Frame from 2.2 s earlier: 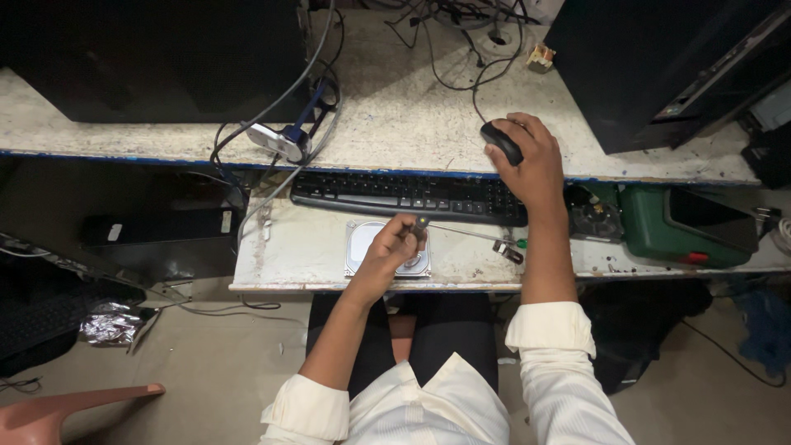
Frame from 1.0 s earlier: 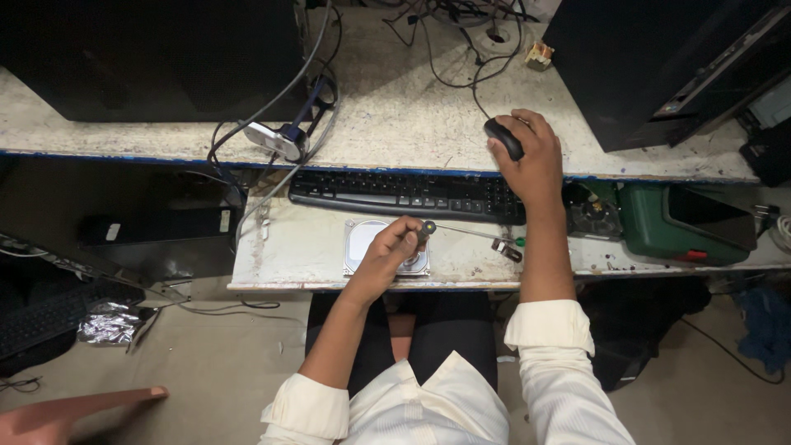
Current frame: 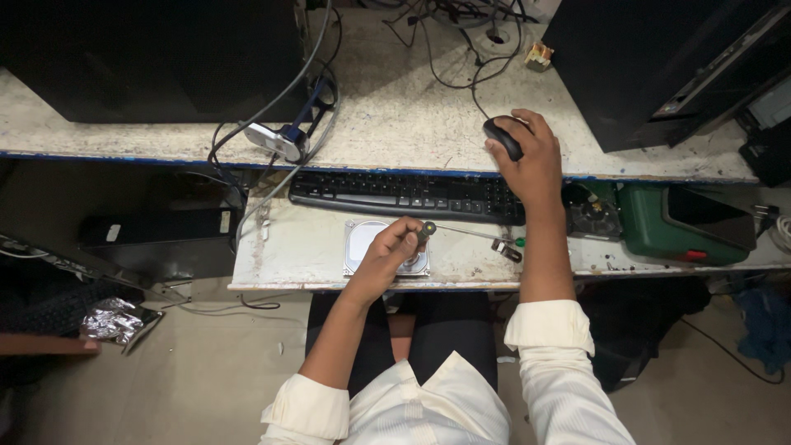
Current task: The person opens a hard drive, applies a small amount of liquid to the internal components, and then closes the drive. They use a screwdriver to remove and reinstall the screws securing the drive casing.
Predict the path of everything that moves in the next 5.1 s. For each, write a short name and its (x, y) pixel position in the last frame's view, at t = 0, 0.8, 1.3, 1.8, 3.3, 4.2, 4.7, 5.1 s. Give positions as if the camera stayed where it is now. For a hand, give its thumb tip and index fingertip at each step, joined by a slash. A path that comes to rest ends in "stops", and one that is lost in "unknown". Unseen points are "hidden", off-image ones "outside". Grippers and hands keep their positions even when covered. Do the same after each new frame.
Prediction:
right hand: (487, 143)/(498, 122) (491, 143)/(500, 121) (490, 142)/(499, 120) (484, 143)/(506, 104) (498, 142)/(502, 120) stops

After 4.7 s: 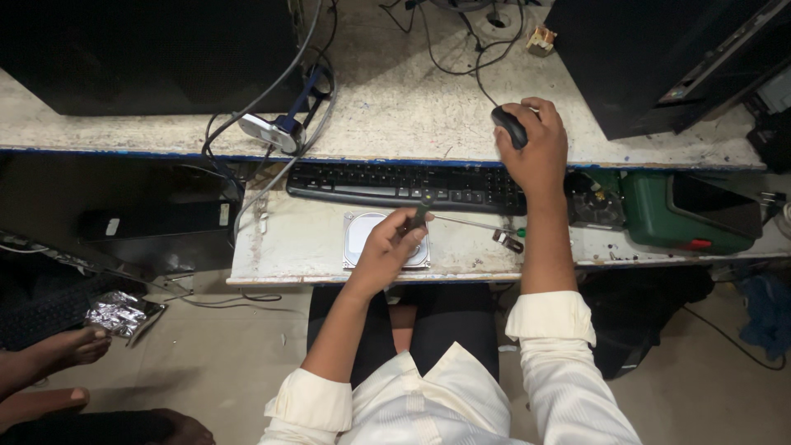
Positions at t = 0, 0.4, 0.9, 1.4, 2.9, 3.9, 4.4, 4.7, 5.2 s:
black precision screwdriver with yellow marking: (419, 218) (420, 219) (422, 229) (535, 212) (466, 242) (481, 223) (478, 232) (473, 234) (472, 235)
left hand: (423, 234)/(430, 223) (425, 232)/(421, 222) (421, 243)/(418, 230) (409, 237)/(409, 229) (363, 238)/(356, 229) (391, 234)/(381, 214) (395, 243)/(390, 217) (392, 247)/(389, 219) (389, 249)/(389, 221)
right hand: (499, 131)/(506, 108) (500, 130)/(506, 108) (484, 136)/(495, 117) (509, 199)/(526, 182) (479, 225)/(499, 207) (500, 209)/(515, 199) (498, 222)/(511, 208) (491, 220)/(506, 207) (490, 222)/(505, 207)

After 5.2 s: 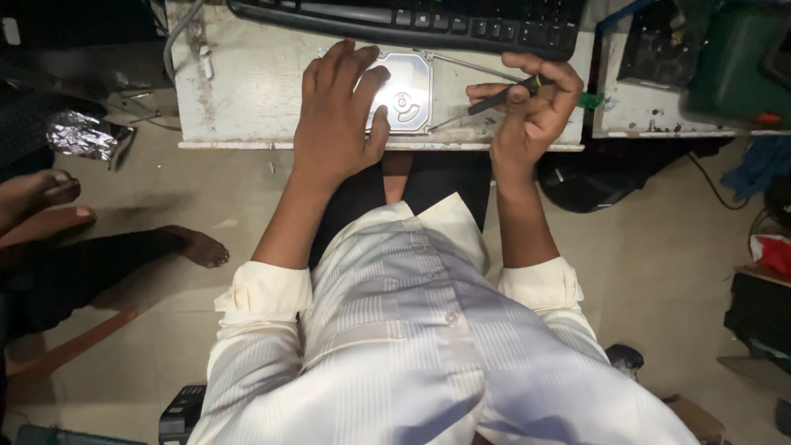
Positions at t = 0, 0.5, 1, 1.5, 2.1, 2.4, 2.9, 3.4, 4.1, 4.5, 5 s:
black precision screwdriver with yellow marking: (489, 103) (480, 107) (458, 111) (462, 117) (452, 113) (452, 119) (449, 116) (453, 124) (449, 114) (444, 117) (443, 128)
left hand: (381, 113)/(382, 74) (380, 114)/(381, 76) (380, 115)/(381, 78) (378, 115)/(381, 80) (384, 113)/(391, 100) (392, 113)/(407, 80) (386, 102)/(390, 63) stops
right hand: (518, 88)/(544, 64) (494, 99)/(523, 72) (465, 108)/(479, 70) (436, 119)/(471, 93) (446, 118)/(454, 82) (441, 122)/(455, 94) (432, 119)/(450, 82) (436, 119)/(449, 93) (444, 124)/(455, 83) (435, 125)/(438, 95) (452, 126)/(440, 106)

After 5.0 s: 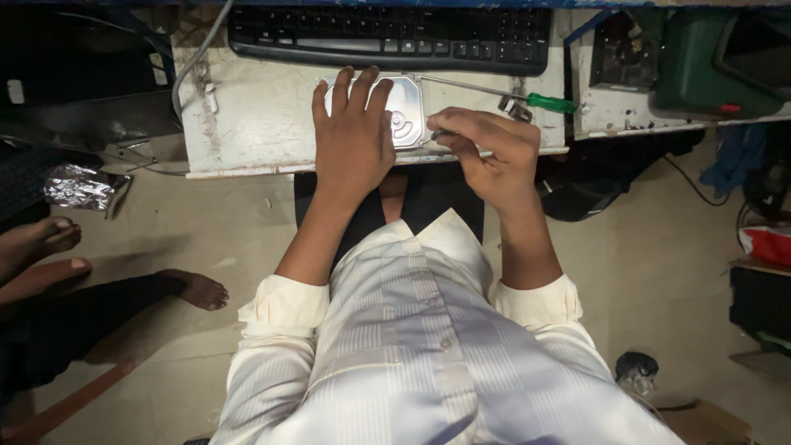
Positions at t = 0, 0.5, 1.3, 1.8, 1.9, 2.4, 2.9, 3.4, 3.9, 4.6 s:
black precision screwdriver with yellow marking: (442, 133) (510, 121) (488, 118) (436, 70) (437, 67) (440, 65) (439, 64) (433, 76) stops
left hand: (385, 120)/(386, 82) (385, 120)/(384, 84) (329, 96)/(318, 56) (338, 92)/(337, 67) (339, 91)/(338, 68) (343, 93)/(345, 72) (343, 94)/(345, 71) (344, 94)/(346, 72) (349, 95)/(349, 78) (350, 96)/(350, 81)
right hand: (450, 131)/(439, 112) (500, 129)/(500, 107) (488, 126)/(473, 113) (425, 78)/(414, 66) (423, 78)/(414, 66) (422, 78)/(416, 67) (427, 77)/(419, 66) (440, 81)/(423, 69) (438, 77)/(422, 67) (431, 82)/(420, 70)

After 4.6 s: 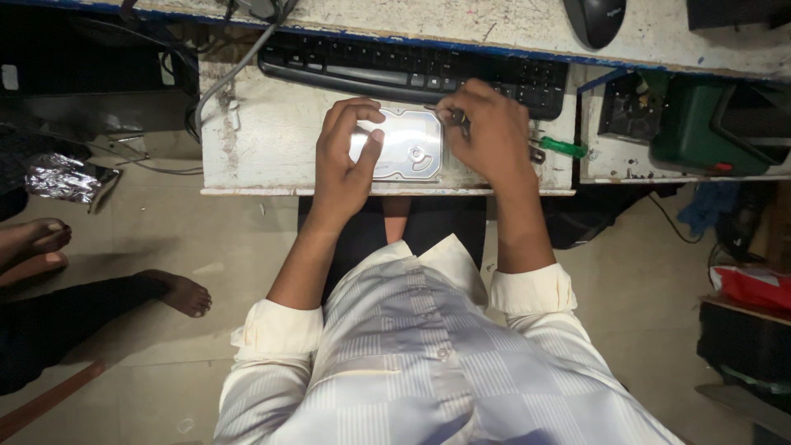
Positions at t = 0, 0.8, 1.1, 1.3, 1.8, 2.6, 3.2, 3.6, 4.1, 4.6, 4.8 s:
black precision screwdriver with yellow marking: (455, 116) (463, 112) (461, 111) (464, 111) (498, 106) (482, 144) (492, 151) (475, 142) (459, 122) (466, 108) (466, 107)
left hand: (379, 135)/(379, 121) (377, 136)/(378, 121) (377, 135)/(377, 122) (378, 135)/(378, 122) (379, 135)/(382, 123) (420, 123)/(428, 112) (415, 126)/(428, 112) (414, 128)/(429, 111) (421, 128)/(433, 107) stops
right hand: (452, 124)/(444, 112) (449, 118)/(445, 111) (445, 115)/(445, 107) (447, 114)/(445, 106) (481, 107)/(475, 89) (469, 147)/(470, 142) (485, 149)/(477, 137) (468, 144)/(465, 135) (454, 126)/(446, 113) (446, 118)/(449, 108) (443, 115)/(447, 105)

